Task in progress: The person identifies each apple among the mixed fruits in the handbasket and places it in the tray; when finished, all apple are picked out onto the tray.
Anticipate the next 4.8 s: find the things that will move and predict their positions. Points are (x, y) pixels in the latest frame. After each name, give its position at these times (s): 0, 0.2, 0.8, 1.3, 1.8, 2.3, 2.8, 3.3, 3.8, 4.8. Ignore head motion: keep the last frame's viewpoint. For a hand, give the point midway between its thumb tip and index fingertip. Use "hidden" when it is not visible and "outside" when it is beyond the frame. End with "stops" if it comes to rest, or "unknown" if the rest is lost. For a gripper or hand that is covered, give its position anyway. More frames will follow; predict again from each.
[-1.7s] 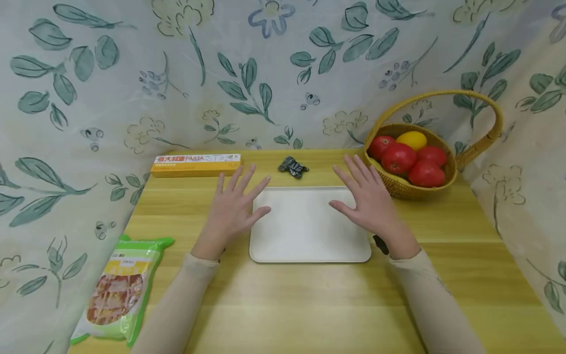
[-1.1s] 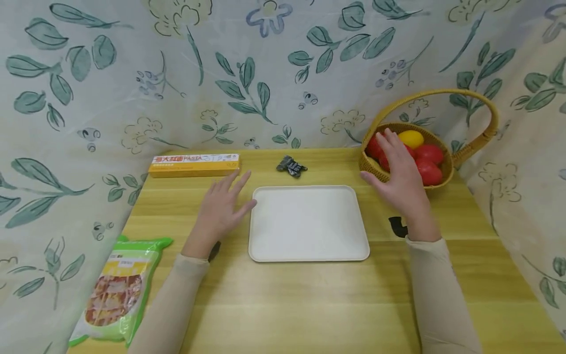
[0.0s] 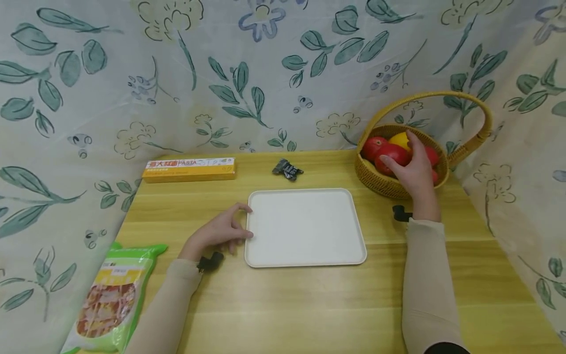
red apple: (392, 158) (392, 158) (390, 158) (389, 159) (386, 159) (388, 163) (389, 163) (390, 156) (345, 161) (273, 201)
right hand: (402, 142) (400, 142) (396, 148) (392, 151) (388, 153) (392, 151) (394, 150) (394, 146) (350, 155) (272, 198)

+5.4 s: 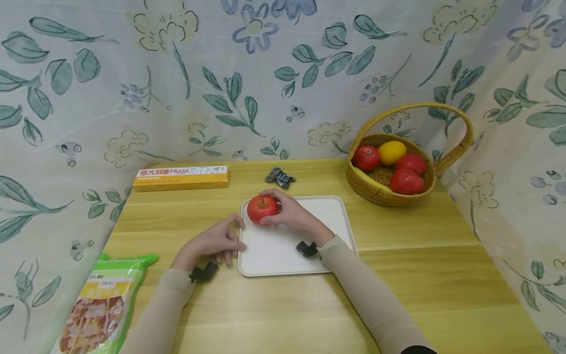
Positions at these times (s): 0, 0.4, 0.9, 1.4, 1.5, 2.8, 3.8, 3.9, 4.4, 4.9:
right hand: (263, 208) (279, 192) (364, 156) (410, 157) (412, 159) (410, 170) (409, 172) (408, 172) (408, 168) (404, 169)

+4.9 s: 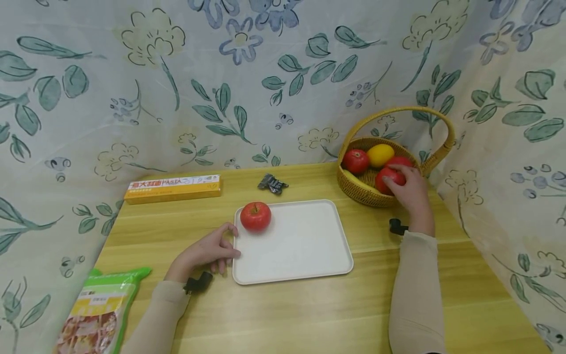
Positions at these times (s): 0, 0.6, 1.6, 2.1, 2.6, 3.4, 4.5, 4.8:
red apple: (390, 180) (388, 179) (369, 169) (328, 191) (319, 208) stops
right hand: (392, 171) (387, 171) (375, 163) (333, 187) (321, 205) (329, 198) (364, 150) (364, 150)

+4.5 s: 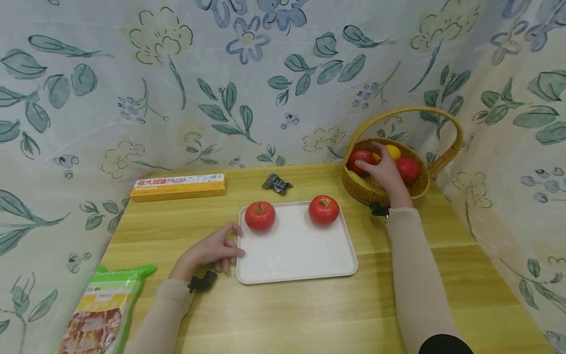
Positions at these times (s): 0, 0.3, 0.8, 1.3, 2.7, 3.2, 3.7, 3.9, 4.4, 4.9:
red apple: (361, 161) (360, 161) (361, 161) (360, 162) (366, 160) (373, 160) (362, 174) (351, 182) (317, 204) (280, 236)
right hand: (370, 151) (370, 150) (369, 152) (368, 155) (369, 154) (378, 150) (368, 167) (359, 175) (323, 201) (285, 235)

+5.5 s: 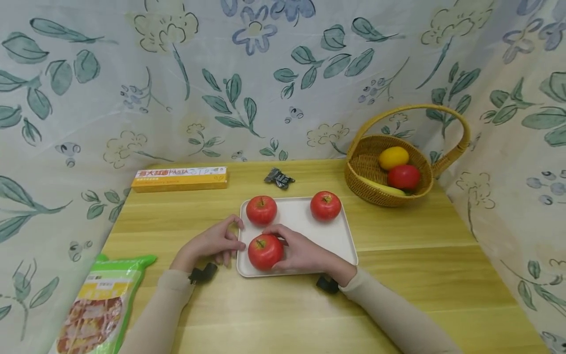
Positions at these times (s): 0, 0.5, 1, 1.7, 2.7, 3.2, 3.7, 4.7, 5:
right hand: (269, 253) (268, 257) (284, 237) (381, 168) (411, 156) (411, 157) (404, 163) unknown

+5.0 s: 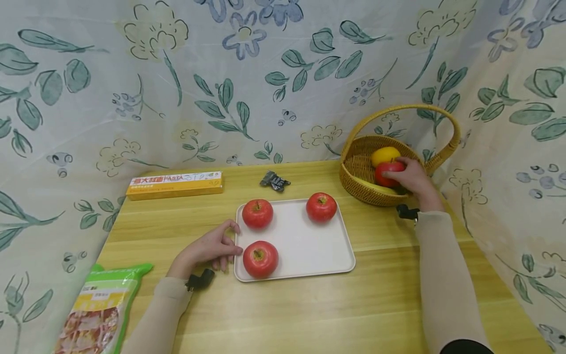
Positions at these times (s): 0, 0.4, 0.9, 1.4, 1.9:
red apple: (389, 173) (390, 172) (386, 169) (365, 191) hidden
right hand: (396, 164) (396, 163) (389, 163) (368, 189) unknown

